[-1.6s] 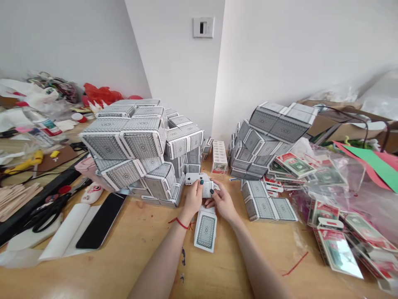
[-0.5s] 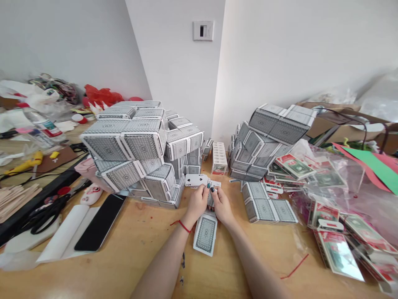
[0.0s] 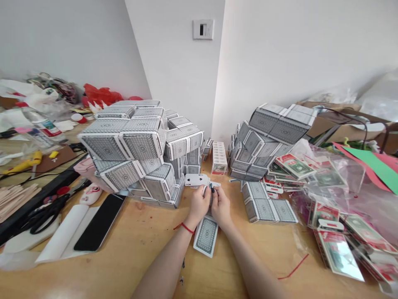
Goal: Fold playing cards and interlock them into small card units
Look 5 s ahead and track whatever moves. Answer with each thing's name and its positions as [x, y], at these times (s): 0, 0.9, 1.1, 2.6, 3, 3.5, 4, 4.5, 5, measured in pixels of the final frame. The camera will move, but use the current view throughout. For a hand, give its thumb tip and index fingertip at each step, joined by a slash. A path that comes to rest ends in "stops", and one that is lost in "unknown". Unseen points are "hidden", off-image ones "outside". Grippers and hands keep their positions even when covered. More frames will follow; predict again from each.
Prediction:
folded playing card unit: [211, 194] [214, 191] [215, 191] [211, 195] [209, 194] [211, 195] [210, 195] [223, 185] [224, 186]
left hand: [209, 189]/[209, 196] [216, 193]/[215, 196] [217, 191]/[212, 198] [207, 191]/[208, 186] [204, 185]/[208, 189] [206, 187]/[206, 196] [206, 184]/[207, 197] [203, 186]/[201, 198] [203, 186]/[202, 197]
right hand: [214, 192]/[210, 193] [222, 189]/[217, 192] [223, 189]/[219, 191] [215, 189]/[214, 202] [215, 188]/[212, 202] [216, 189]/[213, 199] [216, 188]/[213, 204] [229, 185]/[231, 182] [223, 189]/[222, 185]

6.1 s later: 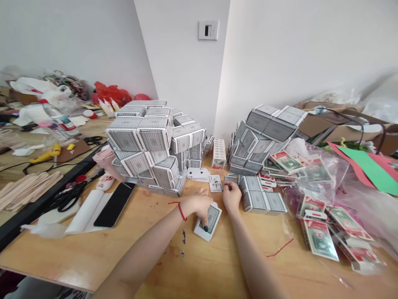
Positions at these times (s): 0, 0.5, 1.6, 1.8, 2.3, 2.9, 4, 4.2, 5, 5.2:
stack of playing cards: [209, 222] [201, 189] [205, 193] [204, 194] [197, 196] [206, 191] [198, 187] [198, 188] [196, 187] [194, 184]
left hand: [207, 228]/[207, 212] [200, 193]/[204, 186] [207, 190]/[204, 187] [199, 187]/[196, 178] [195, 188]/[198, 172] [199, 186]/[202, 183] [198, 190]/[199, 185] [194, 193]/[197, 189] [196, 192]/[201, 193] [197, 190]/[200, 191]
right hand: [227, 186]/[223, 184] [226, 185]/[222, 183] [214, 191]/[207, 193] [208, 198]/[203, 186] [194, 207]/[199, 187] [203, 198]/[209, 180] [198, 193]/[204, 176] [199, 198]/[204, 178] [203, 194]/[200, 186] [215, 189]/[216, 182]

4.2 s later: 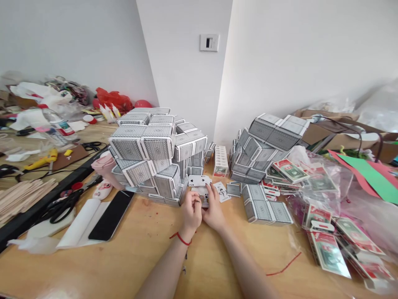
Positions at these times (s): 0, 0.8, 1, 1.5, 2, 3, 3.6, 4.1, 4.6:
stack of playing cards: [200, 197] [199, 195] [196, 192] [196, 193] [197, 191] [195, 186] stops
joker playing card: [221, 192] [221, 192] [221, 189] [220, 190] [222, 189] [220, 190] [218, 185] [213, 182] [212, 186]
left hand: [197, 202]/[199, 197] [198, 201]/[204, 202] [199, 198]/[203, 199] [208, 198]/[206, 187] [204, 195]/[206, 188] [205, 192]/[209, 194] [203, 188]/[205, 178] [204, 188]/[200, 179] [206, 189]/[207, 192]
right hand: [201, 206]/[207, 186] [205, 202]/[203, 194] [218, 198]/[219, 190] [217, 197]/[218, 193] [218, 193]/[221, 184] [224, 185]/[222, 185] [215, 188]/[216, 184] [215, 188]/[215, 187] [216, 188]/[215, 188]

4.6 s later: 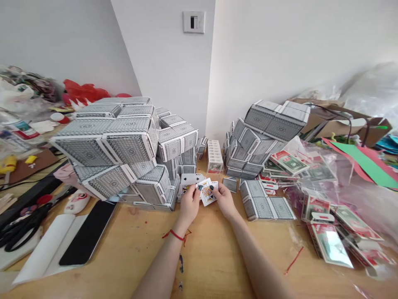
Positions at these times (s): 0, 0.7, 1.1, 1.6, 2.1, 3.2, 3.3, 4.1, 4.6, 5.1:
joker playing card: [206, 189] [206, 190] [205, 190] [214, 191] [221, 189] [214, 200] stops
king playing card: [208, 193] [207, 194] [206, 194] [214, 196] [223, 192] [219, 199] [220, 199] [218, 201] stops
left hand: [200, 191]/[201, 193] [199, 189]/[199, 197] [197, 188]/[199, 194] [207, 193]/[208, 196] [215, 188]/[217, 193] [210, 199]/[205, 209] stops
right hand: [212, 188]/[210, 188] [210, 190]/[207, 188] [209, 190]/[207, 189] [218, 193]/[215, 193] [227, 189]/[224, 188] [223, 196]/[222, 198] [223, 195]/[223, 198] [221, 199]/[219, 195] stops

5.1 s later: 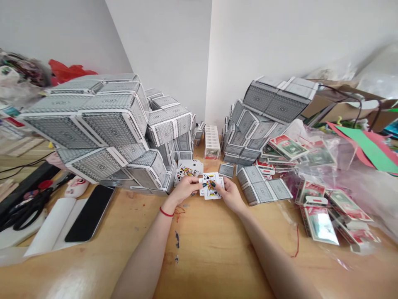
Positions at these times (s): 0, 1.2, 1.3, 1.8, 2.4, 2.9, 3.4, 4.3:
joker playing card: [206, 185] [208, 186] [208, 186] [222, 185] [222, 186] [222, 185] hidden hidden
left hand: [204, 186]/[200, 192] [203, 186]/[206, 187] [204, 186]/[207, 187] [209, 187]/[208, 189] [210, 187]/[207, 191] [209, 184]/[208, 190] [207, 183]/[206, 186] [207, 182]/[205, 192]
right hand: [215, 185]/[213, 181] [216, 187]/[212, 183] [215, 188]/[212, 184] [215, 188]/[214, 187] [214, 190]/[214, 186] [214, 188]/[214, 183] [213, 184]/[213, 182] [217, 187]/[216, 193]

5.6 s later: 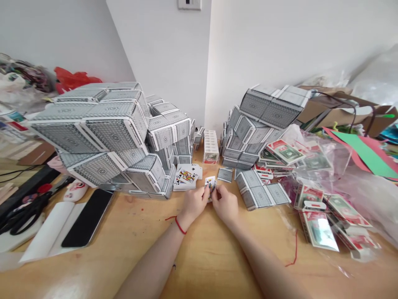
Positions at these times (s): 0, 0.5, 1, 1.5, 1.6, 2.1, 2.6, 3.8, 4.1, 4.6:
left hand: [208, 189]/[205, 199] [208, 189]/[204, 198] [205, 187]/[202, 197] [202, 185]/[200, 196] [201, 184]/[200, 195] [207, 187]/[202, 200] [211, 189]/[211, 190] [211, 185]/[211, 184] [202, 182]/[206, 181] [203, 186]/[207, 177]
right hand: [214, 190]/[214, 194] [212, 192]/[210, 194] [212, 190]/[210, 192] [214, 186]/[211, 190] [220, 183]/[213, 187] [215, 188]/[217, 193] [214, 189]/[218, 194] [208, 193]/[214, 203] [213, 190]/[211, 186] [216, 186]/[215, 184]

